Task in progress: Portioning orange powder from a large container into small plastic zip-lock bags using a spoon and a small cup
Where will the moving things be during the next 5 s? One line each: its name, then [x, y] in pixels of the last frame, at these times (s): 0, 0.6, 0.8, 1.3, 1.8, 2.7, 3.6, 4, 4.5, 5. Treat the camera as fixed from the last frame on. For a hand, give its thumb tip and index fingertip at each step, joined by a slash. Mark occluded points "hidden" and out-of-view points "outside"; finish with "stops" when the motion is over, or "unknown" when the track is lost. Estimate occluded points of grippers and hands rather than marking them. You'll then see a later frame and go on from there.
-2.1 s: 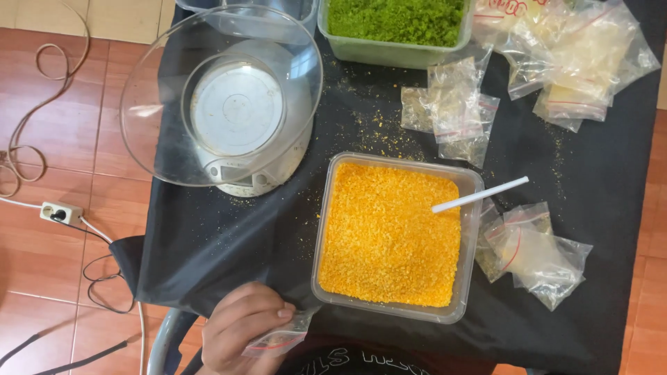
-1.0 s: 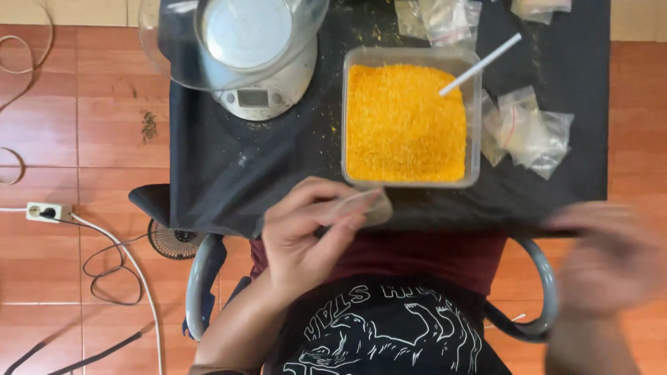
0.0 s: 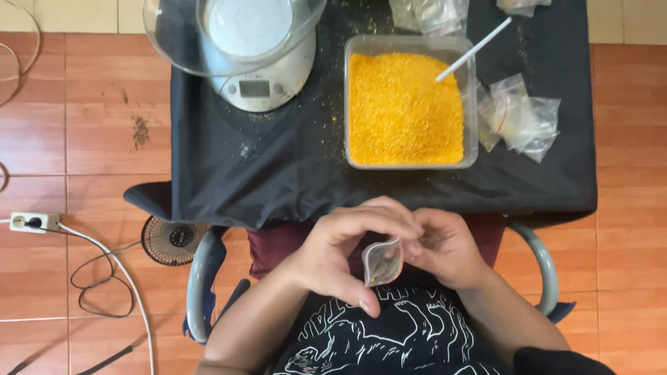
small clear zip-lock bag with red seal: [382, 261] [398, 18] [383, 35] [370, 43] [370, 35] [369, 39] [374, 45] [374, 43] [376, 45] [370, 40]
white plastic spoon: [461, 60] [461, 57] [461, 64] [500, 78] [476, 61] [449, 50] [468, 80] [480, 66] [447, 85] [483, 49]
left hand: [373, 314]/[411, 237] [418, 55]/outside [409, 67]/[400, 1] [390, 75]/[382, 6] [385, 63]/[374, 8] [383, 64]/[372, 11] [390, 78]/[384, 15] [390, 74]/[382, 13] [392, 72]/[382, 17] [386, 67]/[377, 11]
right hand: [405, 254]/[401, 238] [499, 26]/[484, 17] [474, 45]/[469, 44] [536, 51]/[536, 48] [510, 21]/[507, 28] [487, 20]/[481, 24] [503, 37]/[496, 38] [511, 23]/[509, 31] [474, 51]/[467, 55] [521, 12]/[518, 19]

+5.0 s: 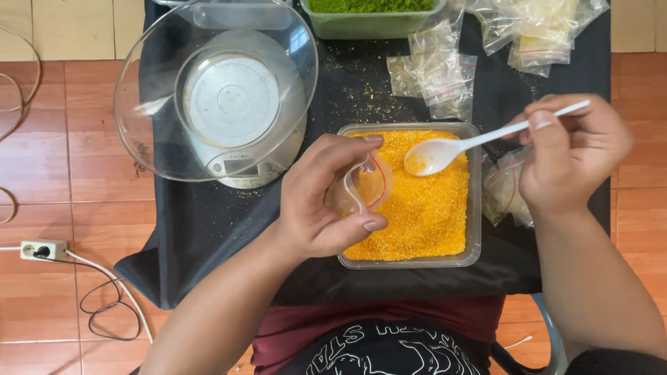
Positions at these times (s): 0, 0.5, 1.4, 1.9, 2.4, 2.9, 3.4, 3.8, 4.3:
small clear zip-lock bag with red seal: [364, 183] [373, 188] [372, 186] [371, 182] [378, 186] [383, 194] [389, 193] [376, 179] [382, 176]
white plastic spoon: [494, 134] [478, 159] [475, 148] [514, 148] [516, 142] [516, 156] [467, 202] [537, 152] [517, 140]
left hand: [381, 222]/[372, 146] [390, 226]/[381, 151] [391, 223]/[382, 150] [387, 215]/[383, 143] [408, 221]/[386, 145] [410, 199]/[393, 163] [410, 197]/[401, 151] [405, 201]/[383, 135] [408, 195]/[386, 140]
right hand: [537, 110]/[534, 115] [502, 133]/[499, 136] [516, 125]/[507, 130] [559, 136]/[561, 134] [571, 122]/[564, 124] [573, 135]/[568, 138] [510, 214]/[499, 212] [613, 142]/[594, 148] [566, 123]/[558, 128]

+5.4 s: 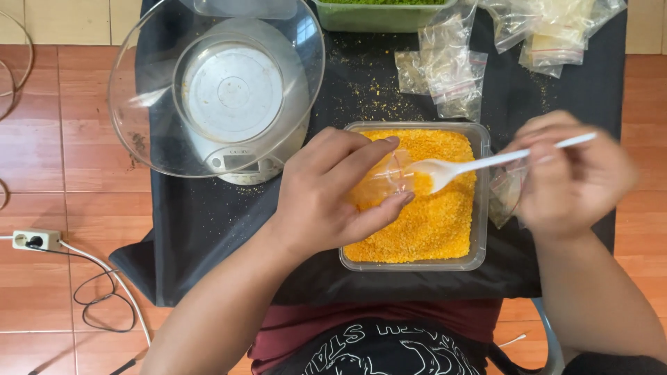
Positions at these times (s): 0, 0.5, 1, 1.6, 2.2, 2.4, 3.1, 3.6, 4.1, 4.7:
white plastic spoon: [498, 159] [456, 200] [464, 180] [503, 173] [550, 183] [450, 190] [525, 156] [470, 213] [446, 184] [522, 165]
right hand: [538, 143]/[528, 144] [496, 217]/[487, 206] [489, 169]/[481, 172] [557, 167]/[548, 167] [617, 187]/[590, 180] [469, 183]/[462, 180] [593, 139]/[582, 139] [511, 238]/[498, 220] [463, 175]/[455, 178] [588, 148]/[571, 157]

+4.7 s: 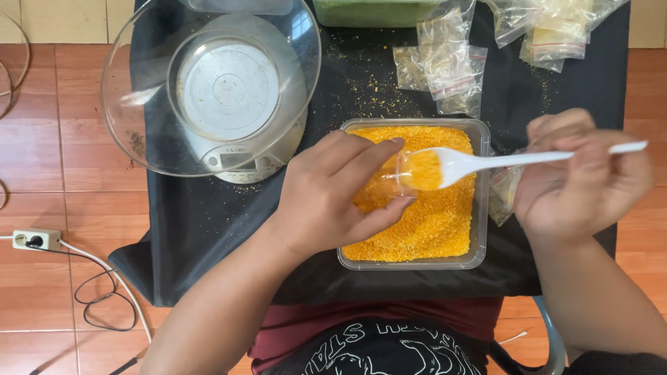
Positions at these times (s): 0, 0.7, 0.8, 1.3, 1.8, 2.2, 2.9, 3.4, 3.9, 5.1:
small clear zip-lock bag with red seal: [386, 181] [379, 172] [380, 172] [384, 184] [384, 178] [381, 177] [376, 175] [384, 180] [368, 167] [379, 176]
white plastic spoon: [521, 159] [446, 181] [449, 180] [517, 162] [534, 184] [448, 183] [503, 155] [456, 200] [475, 173] [532, 173]
left hand: [411, 193]/[398, 145] [404, 183]/[387, 137] [404, 183]/[387, 137] [409, 195]/[398, 151] [406, 190]/[391, 142] [407, 194]/[390, 141] [399, 183]/[383, 140] [405, 189]/[393, 144] [392, 188]/[373, 130] [401, 191]/[387, 139]
right hand: [589, 142]/[572, 151] [468, 175]/[458, 175] [472, 172]/[461, 174] [581, 146]/[569, 154] [622, 208]/[585, 190] [467, 174]/[460, 176] [555, 133]/[542, 142] [493, 222]/[474, 203] [507, 169]/[489, 169] [646, 199]/[595, 189]

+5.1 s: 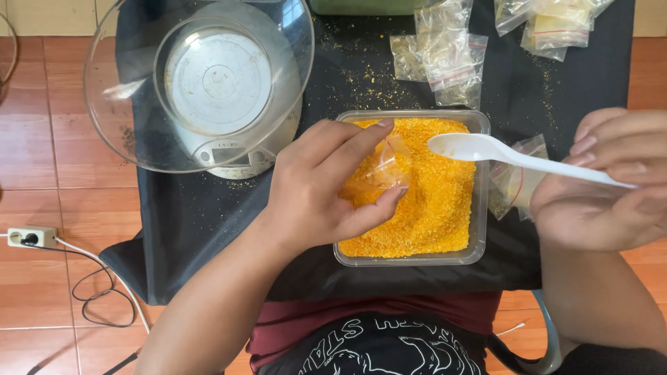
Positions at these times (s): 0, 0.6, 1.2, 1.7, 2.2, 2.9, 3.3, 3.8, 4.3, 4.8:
small clear zip-lock bag with red seal: [378, 169] [381, 171] [383, 179] [378, 174] [369, 171] [308, 163] [309, 155] [304, 178] [313, 176] [319, 171]
white plastic spoon: [537, 164] [494, 150] [486, 201] [496, 192] [526, 160] [506, 141] [473, 194] [459, 182] [481, 169] [467, 178]
left hand: [401, 183]/[387, 129] [401, 183]/[389, 132] [404, 189]/[396, 139] [403, 185]/[393, 134] [385, 193]/[384, 129] [330, 191]/[331, 126] [330, 175]/[321, 121] [347, 196]/[311, 142] [356, 210]/[318, 139] [363, 205]/[329, 124]
right hand: [657, 191]/[603, 180] [532, 130]/[516, 135] [541, 232]/[516, 206] [559, 222]/[532, 200] [589, 151]/[554, 146] [550, 146]/[525, 136] [519, 215]/[487, 196] [486, 195]/[463, 179] [521, 159]/[498, 157] [510, 176]/[485, 173]

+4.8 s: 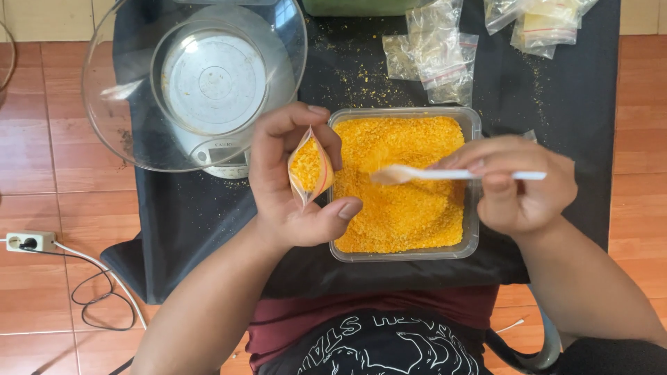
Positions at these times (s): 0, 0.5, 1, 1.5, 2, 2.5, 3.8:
small clear zip-lock bag with red seal: [310, 168] [308, 168] [313, 166] [367, 169] [379, 173] [368, 161] [378, 168]
white plastic spoon: [456, 174] [505, 124] [455, 185] [478, 161] [514, 164] [541, 150] [530, 174]
left hand: [353, 200]/[319, 122] [352, 200]/[318, 113] [338, 200]/[330, 117] [395, 190]/[373, 130] [404, 192]/[383, 136] [398, 181]/[373, 122] [399, 184]/[383, 133]
right hand: [497, 170]/[474, 168] [556, 107]/[533, 116] [461, 190]/[453, 185] [514, 150]/[488, 156] [587, 161]/[552, 158] [639, 158]/[590, 151] [641, 211]/[594, 186]

